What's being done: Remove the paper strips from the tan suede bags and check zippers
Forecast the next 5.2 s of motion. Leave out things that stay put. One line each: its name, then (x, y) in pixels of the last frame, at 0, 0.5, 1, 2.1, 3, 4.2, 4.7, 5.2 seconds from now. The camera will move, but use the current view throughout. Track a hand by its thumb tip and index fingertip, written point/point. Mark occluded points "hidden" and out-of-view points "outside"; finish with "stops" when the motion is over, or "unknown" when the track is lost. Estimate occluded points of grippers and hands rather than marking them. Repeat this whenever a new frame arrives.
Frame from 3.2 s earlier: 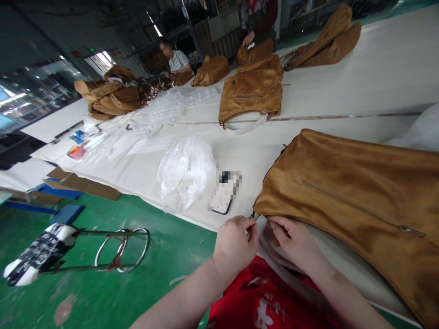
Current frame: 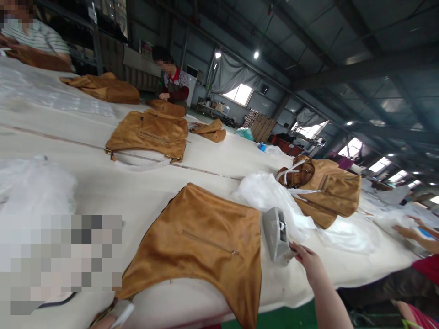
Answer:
tan suede bag: (204, 242) (204, 242) (204, 242) (204, 242) (204, 242) (204, 242) (210, 256) (216, 209)
white paper strip: hidden hidden (120, 327) outside outside outside hidden hidden
right hand: (294, 243)/(290, 246) (293, 259)/(294, 262) (273, 262)/(272, 264) outside outside outside (178, 312)/(182, 303) unknown

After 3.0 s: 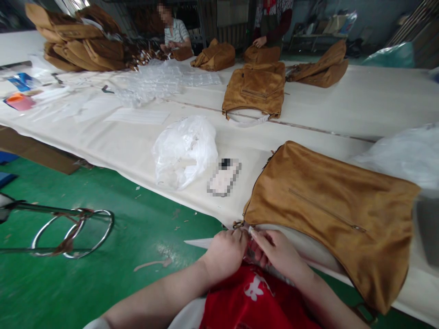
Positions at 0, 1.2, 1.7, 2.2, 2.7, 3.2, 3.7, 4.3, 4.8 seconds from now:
tan suede bag: (331, 207) (331, 207) (330, 203) (392, 143) (310, 192) (321, 190) stops
white paper strip: (223, 242) (249, 246) hidden hidden hidden hidden hidden hidden hidden
white paper strip: hidden hidden hidden hidden hidden outside outside (296, 235) (237, 233)
left hand: (242, 247)/(246, 240) (253, 243)/(247, 260) unknown
right hand: (252, 230)/(254, 249) (251, 236)/(248, 246) (291, 233)/(293, 230) unknown

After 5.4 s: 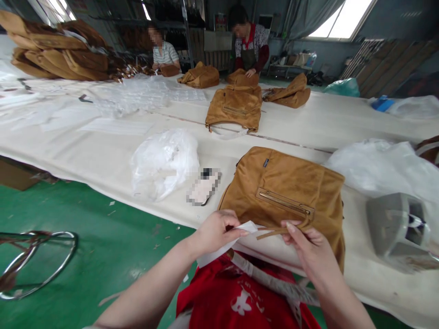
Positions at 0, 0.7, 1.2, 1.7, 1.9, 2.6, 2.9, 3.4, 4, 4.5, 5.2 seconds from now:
white paper strip: (223, 246) (237, 244) (241, 243) (279, 224) (288, 220) (300, 216) (298, 214) (296, 214) (296, 218) (262, 236) (260, 230)
left hand: (249, 233)/(236, 240) (263, 242)/(252, 241) (269, 231)/(254, 240) (286, 217)/(275, 230) (295, 215)/(284, 228) (306, 213)/(293, 222) (300, 212)/(293, 217) (294, 215)/(291, 217) (294, 219)/(293, 217) (298, 219)/(293, 228) (296, 217)/(288, 223)
right hand: (287, 227)/(284, 224) (285, 228)/(281, 227) (296, 223)/(295, 237) (304, 219)/(301, 218) (306, 219)/(302, 216) (306, 220)/(296, 226) (304, 218)/(295, 227) (300, 213)/(298, 226) (301, 215)/(302, 227) (299, 214)/(295, 227) outside

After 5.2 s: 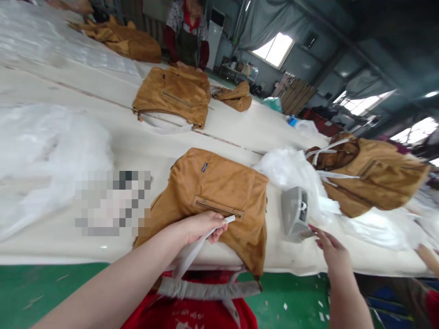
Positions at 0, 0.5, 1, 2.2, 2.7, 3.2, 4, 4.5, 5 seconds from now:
white paper strip: (195, 247) (197, 245) (198, 244) (198, 255) (204, 268) (231, 228) (204, 280) (202, 282) (215, 276)
left hand: (232, 224)/(226, 230) (232, 223)/(225, 229) (234, 222)/(225, 229) (229, 222)/(225, 236) (236, 222)/(227, 240) (229, 233)/(229, 239) (228, 235)/(229, 242) (232, 243)/(231, 252) (158, 173)/(169, 172)
right hand: (319, 231)/(317, 232) (314, 227)/(312, 227) (311, 239)/(310, 242) (229, 227)/(228, 235) (226, 231)/(227, 239) (235, 229)/(232, 238) (232, 236)/(231, 244) (231, 235)/(225, 237) (237, 234)/(235, 236)

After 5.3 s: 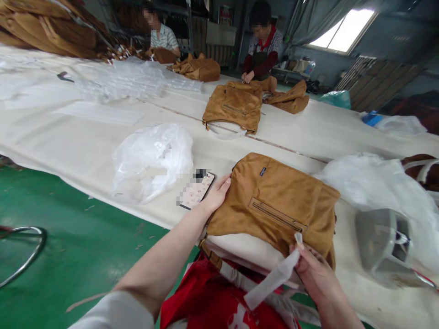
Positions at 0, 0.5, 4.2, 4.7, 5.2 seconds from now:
tan suede bag: (233, 107) (233, 107) (259, 143) (273, 192) (262, 189)
left hand: (231, 180)/(234, 176) (229, 180)/(232, 177) (279, 240)/(280, 223) (288, 305)/(292, 297) (255, 219)/(265, 208)
right hand: (297, 244)/(295, 246) (292, 243)/(284, 244) unknown

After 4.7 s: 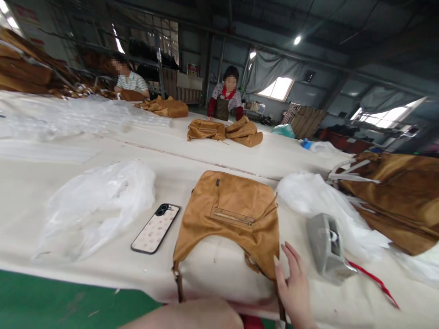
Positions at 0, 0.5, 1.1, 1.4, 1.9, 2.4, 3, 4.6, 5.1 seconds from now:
white paper strip: hidden hidden (376, 238) (371, 238) (380, 245) (381, 247) (368, 234) (209, 279) (191, 311)
left hand: outside/(254, 327) (221, 248)/(230, 234) (218, 249)/(231, 237) (218, 249)/(231, 236) (219, 248)/(230, 236) (218, 249)/(230, 236) (219, 248)/(229, 236) (221, 228)/(222, 241) (231, 254)/(222, 265)
right hand: (278, 263)/(282, 247) (276, 279)/(270, 254) (368, 242)/(366, 240) (351, 242)/(355, 241) (346, 251)/(350, 249) (345, 249)/(347, 248) (372, 241)/(376, 242) (213, 326)/(199, 310) (263, 261)/(268, 263)

